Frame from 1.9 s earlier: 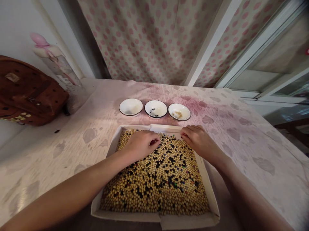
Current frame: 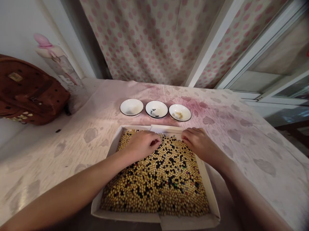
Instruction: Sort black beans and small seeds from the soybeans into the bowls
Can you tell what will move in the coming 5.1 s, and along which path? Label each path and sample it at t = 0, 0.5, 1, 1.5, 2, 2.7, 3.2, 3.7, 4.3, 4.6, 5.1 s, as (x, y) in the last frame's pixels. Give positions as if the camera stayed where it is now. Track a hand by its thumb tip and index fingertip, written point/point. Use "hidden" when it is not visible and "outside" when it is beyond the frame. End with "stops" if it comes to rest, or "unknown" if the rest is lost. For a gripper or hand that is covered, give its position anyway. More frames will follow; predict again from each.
left hand: (159, 142)/(159, 144) (159, 142)/(160, 144) (159, 142)/(160, 144) (159, 143)/(160, 145) (158, 143)/(159, 146) (162, 142)/(164, 143) (194, 180)/(197, 156) (182, 160)/(184, 139) (190, 161)/(191, 141) (182, 162)/(182, 138) (190, 160)/(190, 141)
right hand: (186, 137)/(184, 142) (183, 135)/(182, 139) (186, 136)/(182, 138) (187, 136)/(183, 139) (189, 118)/(187, 118) (193, 128)/(190, 123) (192, 128)/(188, 125) stops

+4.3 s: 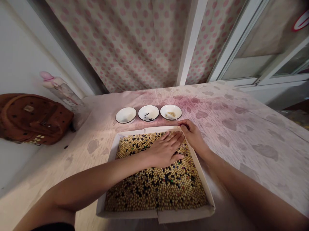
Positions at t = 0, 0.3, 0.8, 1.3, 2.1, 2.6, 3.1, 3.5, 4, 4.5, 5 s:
left hand: (184, 157)/(184, 137) (176, 158)/(175, 136) (184, 155)/(184, 138) (163, 144)/(167, 131) (123, 134)/(129, 131) (121, 135)/(129, 131) (121, 133)/(125, 129) (137, 153)/(144, 140) (151, 168)/(152, 143) (155, 168)/(154, 141) (159, 171)/(158, 143)
right hand: (182, 125)/(179, 124) (182, 125)/(178, 124) (182, 125)/(179, 124) (182, 129)/(182, 130) (189, 128)/(182, 124) (186, 130)/(182, 127) (185, 128)/(180, 127) (170, 129)/(166, 130) (174, 131)/(169, 132) (171, 135)/(171, 139) (171, 134)/(171, 137)

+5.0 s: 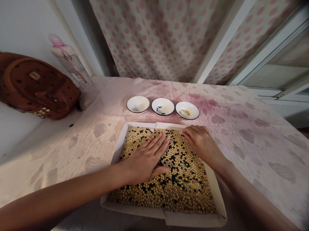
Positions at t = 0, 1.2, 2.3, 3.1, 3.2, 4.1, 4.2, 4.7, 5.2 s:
left hand: (169, 170)/(171, 141) (169, 169)/(168, 141) (171, 167)/(172, 141) (175, 172)/(176, 143) (173, 170)/(174, 142) (139, 124)/(143, 115) (138, 125)/(143, 116) (139, 128)/(143, 120) (139, 129)/(143, 121)
right hand: (186, 134)/(184, 137) (176, 115)/(175, 117) (193, 134)/(190, 137) (190, 137)/(187, 142) (190, 137)/(187, 142) (187, 137)/(187, 142) (189, 136)/(189, 140) (195, 116)/(194, 116) (192, 130)/(185, 129)

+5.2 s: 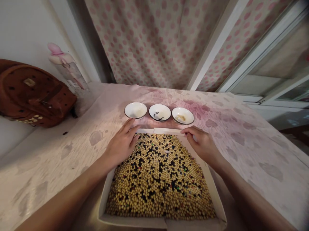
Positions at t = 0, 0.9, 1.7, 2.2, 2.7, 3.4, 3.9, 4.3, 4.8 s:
right hand: (189, 135)/(182, 135) (185, 140)/(182, 145) (186, 138)/(184, 141) (193, 121)/(190, 120) (186, 140)/(177, 141) (184, 140)/(182, 144) (185, 141)/(183, 145) (192, 122)/(190, 121) (191, 135)/(183, 135)

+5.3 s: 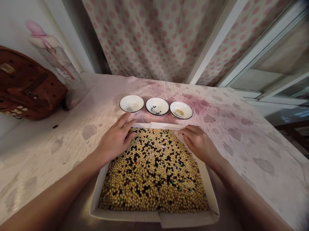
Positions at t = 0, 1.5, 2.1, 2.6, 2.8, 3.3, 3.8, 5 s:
right hand: (185, 134)/(177, 135) (192, 117)/(188, 116) (183, 134)/(175, 134) (180, 135)/(178, 139) (185, 133)/(181, 137) (185, 135)/(184, 140) (190, 135)/(186, 139) (198, 135)/(207, 145)

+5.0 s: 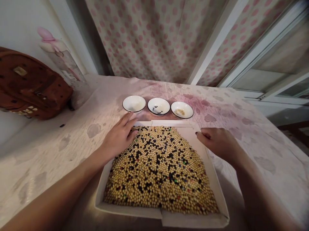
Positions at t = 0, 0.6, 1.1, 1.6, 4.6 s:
left hand: (136, 130)/(140, 120) (126, 124)/(128, 124) (124, 118)/(126, 117) (124, 117)/(128, 115) (128, 121)/(131, 121)
right hand: (199, 134)/(208, 143) (194, 136)/(202, 144) (195, 135)/(206, 142) (199, 134)/(212, 143) (190, 137)/(190, 145)

